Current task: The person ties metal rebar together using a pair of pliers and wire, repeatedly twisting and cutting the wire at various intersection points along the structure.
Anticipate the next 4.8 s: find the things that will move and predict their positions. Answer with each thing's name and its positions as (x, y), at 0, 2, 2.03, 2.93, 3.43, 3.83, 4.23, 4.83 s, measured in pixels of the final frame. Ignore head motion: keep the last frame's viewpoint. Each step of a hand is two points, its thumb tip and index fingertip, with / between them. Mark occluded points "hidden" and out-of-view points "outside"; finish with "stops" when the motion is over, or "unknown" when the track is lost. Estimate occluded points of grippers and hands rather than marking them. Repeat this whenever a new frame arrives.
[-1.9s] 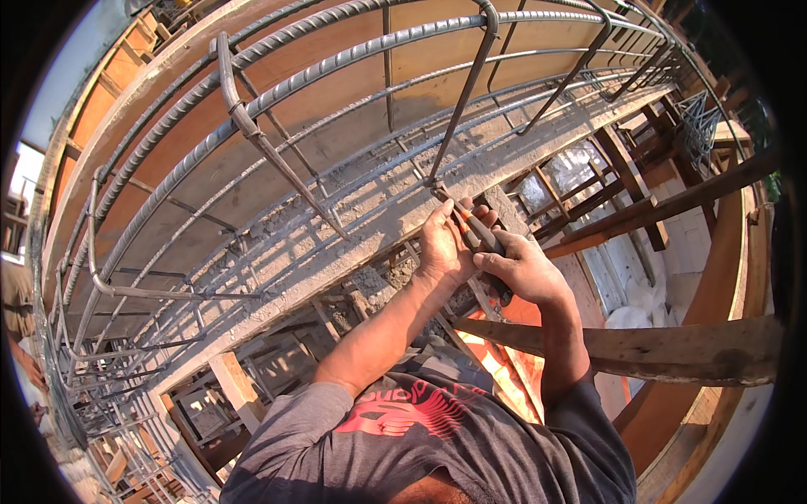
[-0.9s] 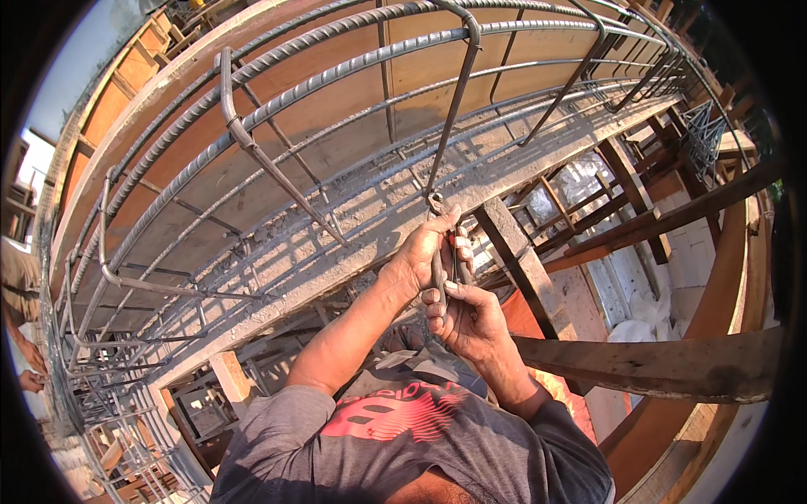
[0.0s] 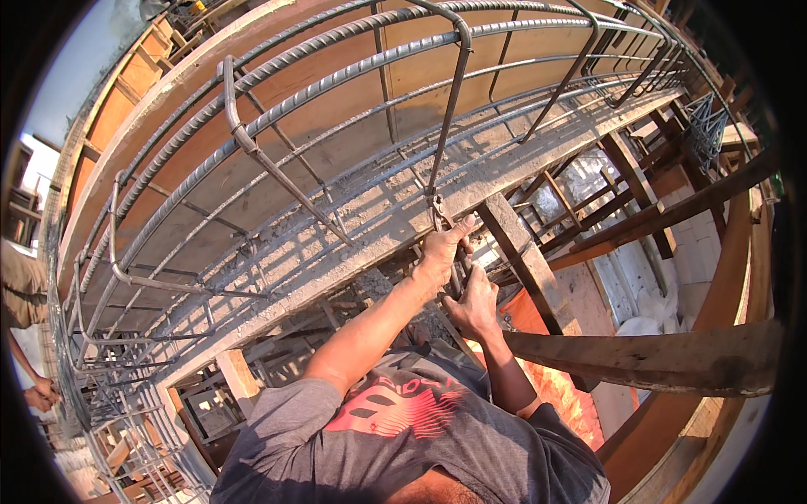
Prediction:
pliers with red-marked dark handles: (450, 243) (502, 205) (501, 199) (488, 169) stops
thin tie wire piece: hidden (398, 229) (398, 229) (427, 258) (432, 256) (449, 295) (431, 301) (437, 285)
left hand: (469, 219)/(465, 231) (387, 231)/(407, 241) (388, 230)/(408, 240) (412, 233)/(430, 243) (380, 243)/(388, 230) (441, 301)/(434, 293) (416, 298)/(412, 294) (422, 276)/(422, 272)
right hand: (451, 294)/(471, 265) (500, 238)/(521, 218) (500, 229)/(520, 209) (438, 275)/(425, 284) (469, 272)/(460, 277) (465, 295)/(458, 293) (454, 308)/(457, 306) (459, 298)/(456, 292)

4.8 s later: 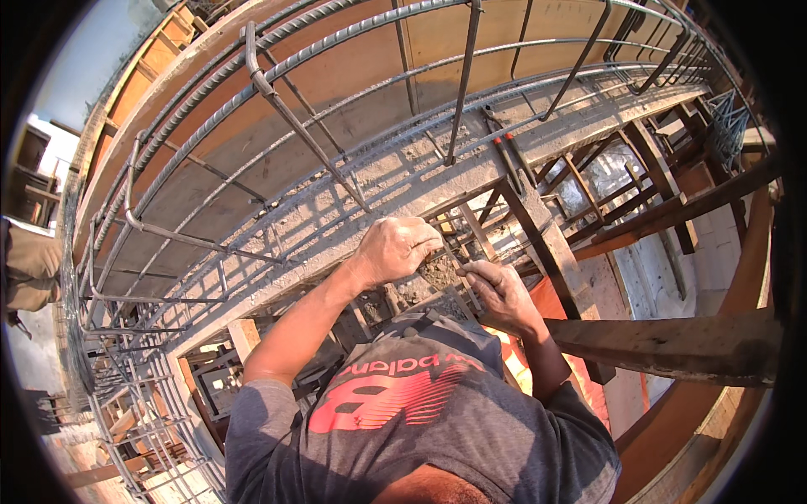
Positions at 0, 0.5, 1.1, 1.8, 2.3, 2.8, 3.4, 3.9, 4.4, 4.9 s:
thin tie wire piece: (451, 256) (482, 152) (428, 130) (424, 123) (421, 109) (423, 116) (426, 110) (424, 108) (414, 108) (415, 108)
left hand: (437, 246)/(437, 241) (444, 162)/(438, 154) (405, 141)/(389, 138) (409, 105)/(416, 108) (411, 95)/(421, 106) (418, 122)/(402, 115) (421, 117)/(409, 115) (415, 123)/(412, 119) (406, 116)/(403, 108) (406, 104)/(405, 104)
right hand: (474, 270)/(472, 264) (516, 179)/(514, 167) (441, 124)/(448, 121) (426, 118)/(430, 117) (422, 117)/(418, 109) (432, 112)/(434, 105) (431, 104)/(439, 99) (428, 110)/(424, 104) (415, 108)/(417, 106) (417, 112)/(416, 107)

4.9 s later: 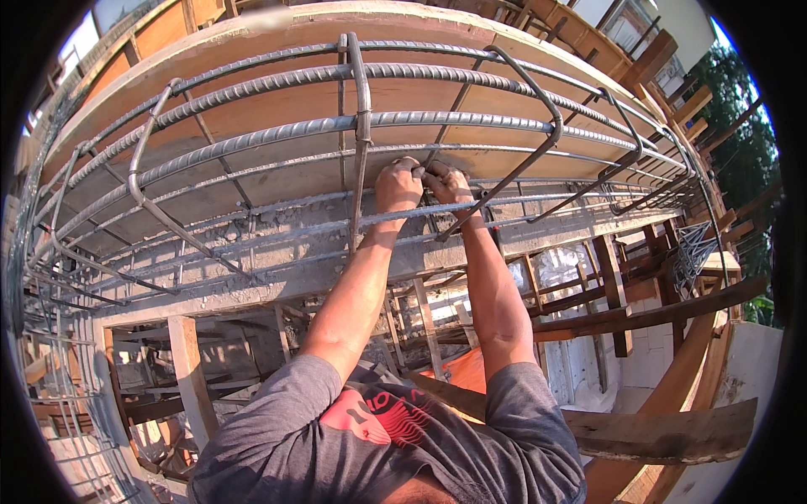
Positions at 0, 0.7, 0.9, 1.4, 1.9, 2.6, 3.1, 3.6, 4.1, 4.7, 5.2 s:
thin tie wire piece: (424, 171) (423, 182) (419, 181) (419, 180) hidden hidden hidden hidden (423, 181) (427, 180) (435, 183)
left hand: (419, 165)/(417, 164) (407, 178)/(403, 176) (408, 178)/(404, 176) (414, 166)/(408, 163) (409, 162)/(400, 158) (404, 155)/(392, 155) (407, 160)/(398, 155) (413, 174)/(407, 171) (422, 177)/(418, 174) (426, 188)/(431, 172) (424, 185)/(428, 173)
right hand: (424, 176)/(424, 169) (423, 189)/(423, 174) (421, 189)/(423, 173) (420, 190)/(422, 178) (438, 186)/(440, 170) (434, 199)/(436, 196) (426, 197)/(427, 196) (429, 189)/(429, 194) (425, 184)/(429, 183) (429, 183)/(437, 183) (448, 172)/(446, 182)

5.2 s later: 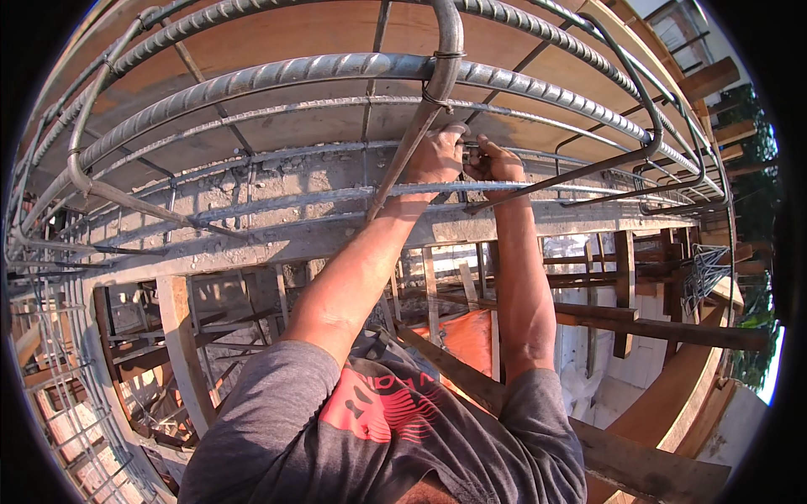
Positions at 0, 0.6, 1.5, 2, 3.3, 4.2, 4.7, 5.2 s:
pliers with red-marked dark handles: hidden hidden (530, 256) (514, 176) (497, 184) (497, 188) (504, 184) (504, 180)
left hand: (455, 145)/(461, 132) (458, 145)/(462, 132) (460, 154)/(454, 142) (456, 147)/(457, 135) (453, 146)/(455, 128) (530, 224)/(538, 214) (534, 225)/(543, 213) (529, 224)/(546, 209)
right hand: (483, 134)/(479, 145) (478, 139)/(485, 150) (508, 280)/(515, 272) (519, 213)/(527, 197) (516, 223)/(528, 186) (525, 244)/(536, 223) (535, 240)/(538, 232) (532, 234)/(533, 224)

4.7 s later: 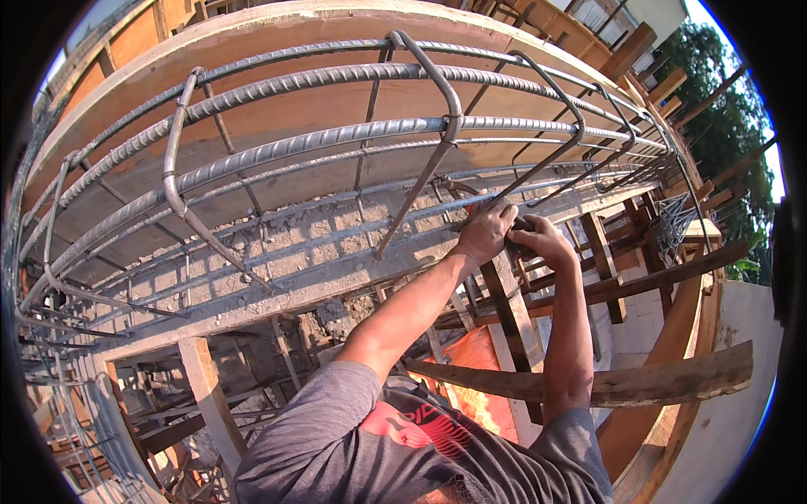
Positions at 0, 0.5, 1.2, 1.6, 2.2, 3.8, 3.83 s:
left hand: (507, 227)/(511, 215) (502, 227)/(513, 210) (450, 247)/(454, 238) (449, 205)/(441, 209) (454, 209)/(447, 208) (430, 187)/(426, 167) (430, 188)/(425, 167)
right hand: (510, 237)/(511, 231) (507, 233)/(506, 226) (516, 221)/(523, 207) (508, 231)/(522, 216) (517, 220)/(515, 209) (493, 227)/(496, 220) (492, 230)/(496, 221)

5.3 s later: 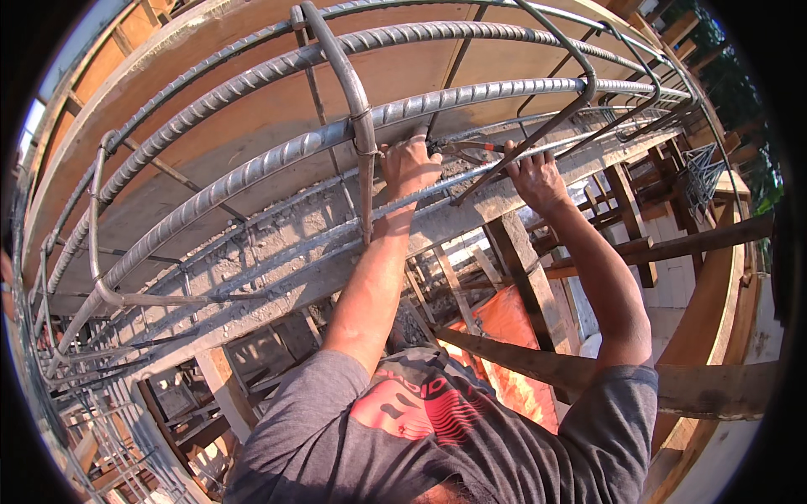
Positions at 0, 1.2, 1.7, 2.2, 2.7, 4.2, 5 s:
pliers with red-marked dark handles: (479, 152) (472, 170) (482, 179) (471, 165) (475, 162) (486, 173) (486, 173)
left hand: (436, 157)/(422, 140) (440, 161)/(424, 124) (442, 163)/(425, 126) (436, 158)/(421, 129) (436, 156)/(419, 129) (472, 287)/(476, 274) (517, 260)/(515, 261)
right hand: (516, 170)/(508, 145) (504, 206)/(511, 184) (493, 217)/(507, 220) (502, 190)/(512, 160) (511, 175)/(514, 170) (522, 261)/(522, 264) (524, 262)/(520, 267)

